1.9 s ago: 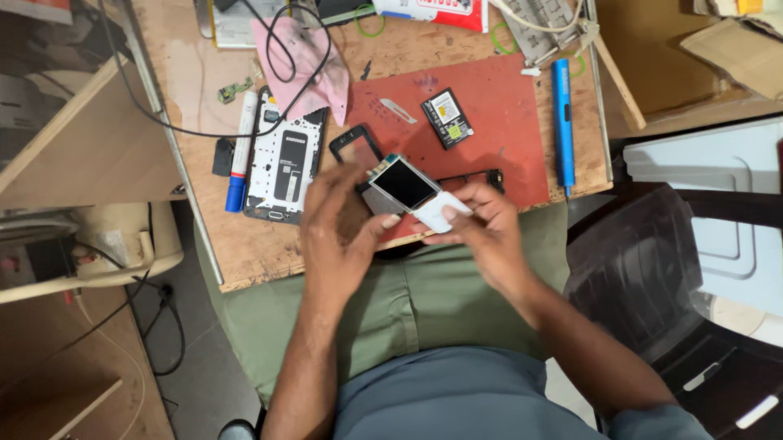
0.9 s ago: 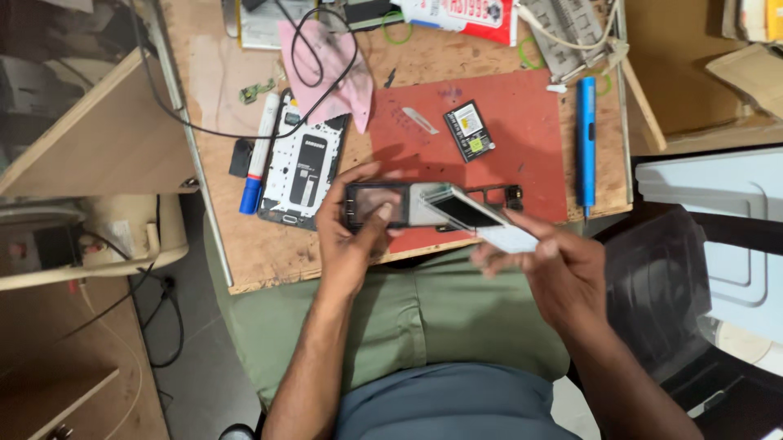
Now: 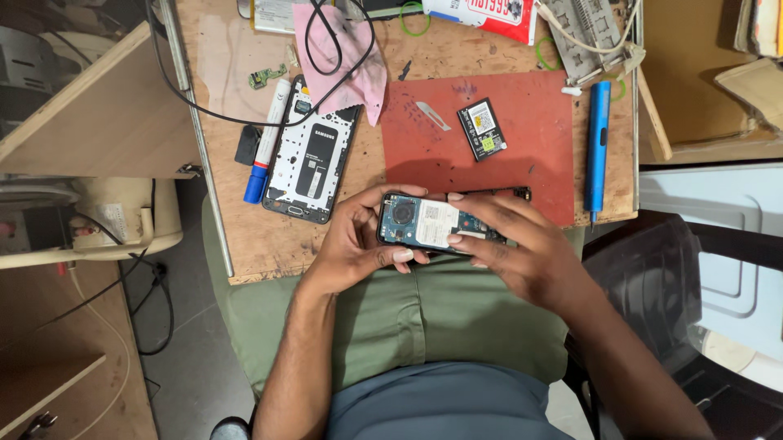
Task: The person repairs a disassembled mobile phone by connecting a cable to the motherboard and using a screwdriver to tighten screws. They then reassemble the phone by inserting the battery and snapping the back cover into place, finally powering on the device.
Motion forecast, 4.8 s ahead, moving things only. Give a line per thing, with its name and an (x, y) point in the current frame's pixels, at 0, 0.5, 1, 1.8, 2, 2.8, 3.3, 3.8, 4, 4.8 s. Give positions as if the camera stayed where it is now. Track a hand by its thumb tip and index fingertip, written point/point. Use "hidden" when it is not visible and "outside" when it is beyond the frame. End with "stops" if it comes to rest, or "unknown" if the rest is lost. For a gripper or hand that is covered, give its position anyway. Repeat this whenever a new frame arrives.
black keypad phone (front housing): (431, 224) (426, 224) (427, 223) (426, 218) (427, 221) (428, 220) (386, 182) (422, 216) stops
phone motherboard with screen: (432, 224) (427, 223) (427, 223) (426, 218) (427, 221) (428, 221) (385, 182) (422, 216) (420, 212) hidden
black phone back frame: (489, 202) (489, 202) (489, 202) (489, 202) (489, 202) (489, 202) (489, 202) (505, 195) (468, 213) (425, 215)
left hand: (415, 254)/(420, 193) (414, 248)/(419, 193) (419, 242)/(422, 193) (416, 218)/(411, 188) (421, 227)/(418, 198) (417, 215)/(406, 205) (378, 189)/(361, 177) (409, 216)/(401, 178) (413, 234)/(410, 177) (408, 222)/(411, 177)
right hand: (467, 262)/(453, 237) (466, 257)/(443, 239) (468, 264)/(443, 242) (482, 224)/(476, 191) (473, 221)/(466, 208) (467, 221)/(479, 236) (486, 229)/(495, 172) (516, 210)/(502, 188) (481, 219)/(463, 191) (423, 245)/(413, 192)

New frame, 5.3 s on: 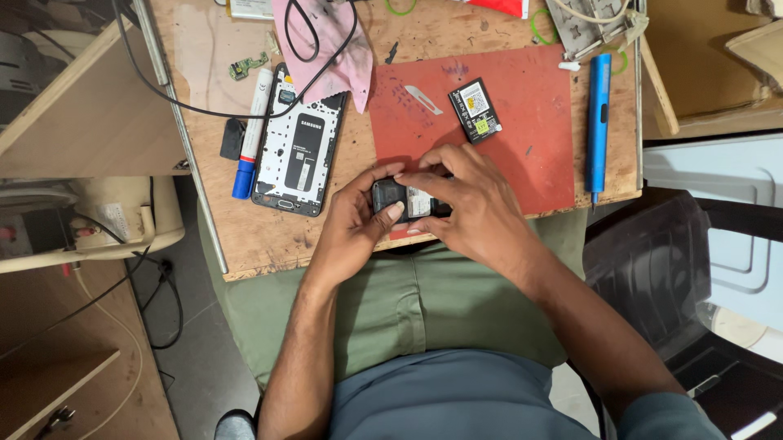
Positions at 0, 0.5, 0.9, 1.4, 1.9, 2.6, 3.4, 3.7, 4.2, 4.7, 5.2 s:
black keypad phone (front housing): (418, 199) (419, 200) (431, 202) (428, 212) (421, 201) (423, 201) (440, 211) (449, 208) (402, 186) stops
black phone back frame: (418, 199) (419, 200) (432, 204) (429, 213) (422, 204) (424, 204) (442, 214) (451, 212) (404, 187) stops
black phone battery with white label: (475, 111) (475, 111) (475, 111) (475, 111) (475, 111) (475, 111) (475, 111) (475, 111) (473, 107) (486, 111) (481, 172)
left hand: (402, 210)/(403, 165) (399, 202)/(404, 173) (412, 212)/(414, 194) (416, 216)/(418, 198) (407, 200)/(402, 190) (430, 212)/(414, 179) (413, 212)/(406, 206) (416, 213)/(418, 194) (389, 195)/(426, 177) (376, 184)/(419, 184) (367, 179)/(428, 183)
right hand: (416, 232)/(402, 180) (428, 231)/(407, 180) (467, 198)/(461, 181) (454, 205)/(447, 193) (464, 204)/(468, 185) (458, 213)/(456, 195) (476, 220)/(477, 190) (488, 219)/(494, 190) (475, 124)/(501, 91) (477, 126)/(488, 105) (483, 191)/(467, 162)

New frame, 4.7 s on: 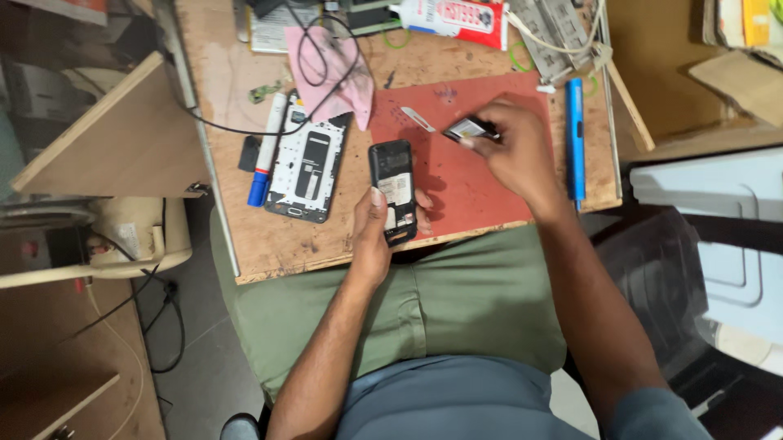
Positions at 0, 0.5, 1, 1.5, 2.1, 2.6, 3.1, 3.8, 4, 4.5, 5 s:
black keypad phone (front housing): (394, 192) (395, 190) (401, 191) (404, 193) (408, 197) (405, 203) (415, 200) (442, 203) (446, 204) (441, 209) (443, 196)
black phone back frame: (394, 192) (395, 190) (401, 191) (404, 193) (408, 197) (405, 203) (411, 200) hidden hidden hidden hidden
black phone battery with white label: (471, 131) (467, 183) (418, 200) (411, 217) (408, 210) (405, 222) hidden hidden hidden hidden hidden
left hand: (373, 191)/(413, 193) (365, 187)/(421, 192) (371, 189)/(416, 189) (348, 193)/(419, 184) (354, 193)/(423, 186) (398, 194)/(423, 191) (401, 212)/(417, 176) (436, 200)/(429, 210) (453, 211)/(432, 176) (457, 171)/(440, 164) (438, 179)/(433, 153)
right hand: (463, 143)/(472, 124) (470, 198)/(454, 171) (429, 203)/(416, 192) (449, 214)/(419, 201) (419, 208)/(408, 190) (417, 215)/(400, 188) (411, 259)/(429, 193) (457, 220)/(441, 204) (462, 220)/(444, 203) (455, 225)/(441, 201) (457, 213)/(442, 194)

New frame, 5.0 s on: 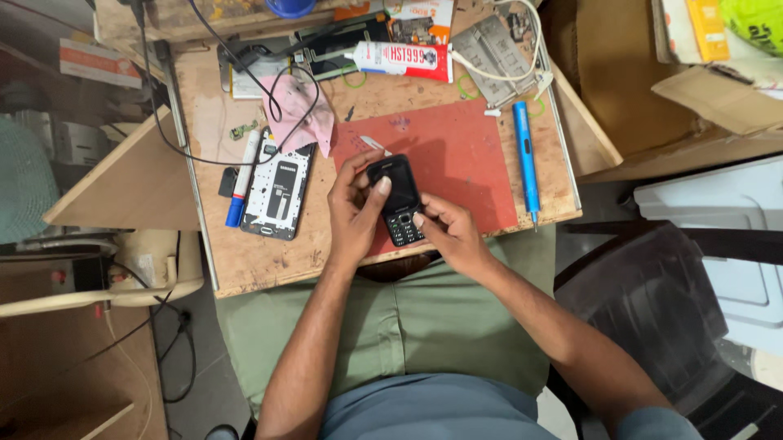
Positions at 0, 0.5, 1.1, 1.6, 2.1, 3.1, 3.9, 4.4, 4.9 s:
left hand: (388, 182)/(384, 160) (390, 194)/(388, 169) (385, 189)/(388, 178) stops
right hand: (416, 217)/(403, 201) (420, 207)/(407, 192) stops

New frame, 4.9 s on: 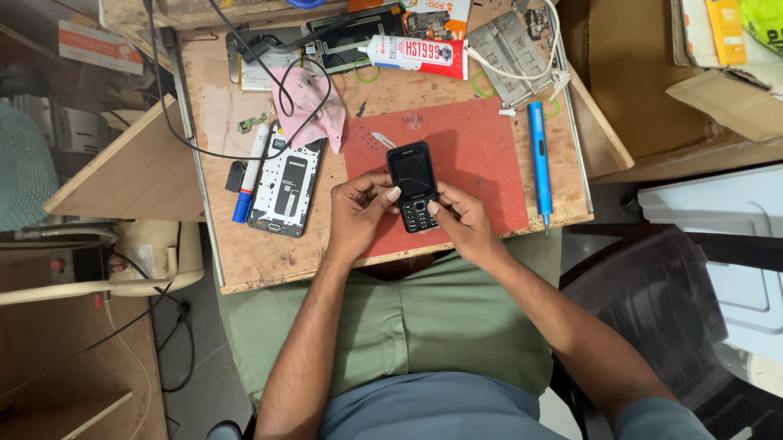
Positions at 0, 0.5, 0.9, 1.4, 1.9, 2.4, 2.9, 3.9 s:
black keypad phone (front housing): (414, 187) (414, 188) (424, 203) (430, 218) (376, 203) (354, 204) (364, 199) (396, 208)
left hand: (397, 190)/(399, 180) (398, 190)/(401, 182) (407, 205)/(406, 193) (418, 216)/(413, 209) (361, 196)/(354, 200) (342, 186)/(334, 189) (354, 185)/(343, 185) (387, 188)/(376, 160)
right hand: (430, 206)/(417, 188) (432, 206)/(419, 189) (436, 204)/(430, 198) (438, 221)/(458, 219) (447, 208)/(440, 190) (389, 243)/(383, 181) (420, 229)/(432, 159) (418, 216)/(431, 151)

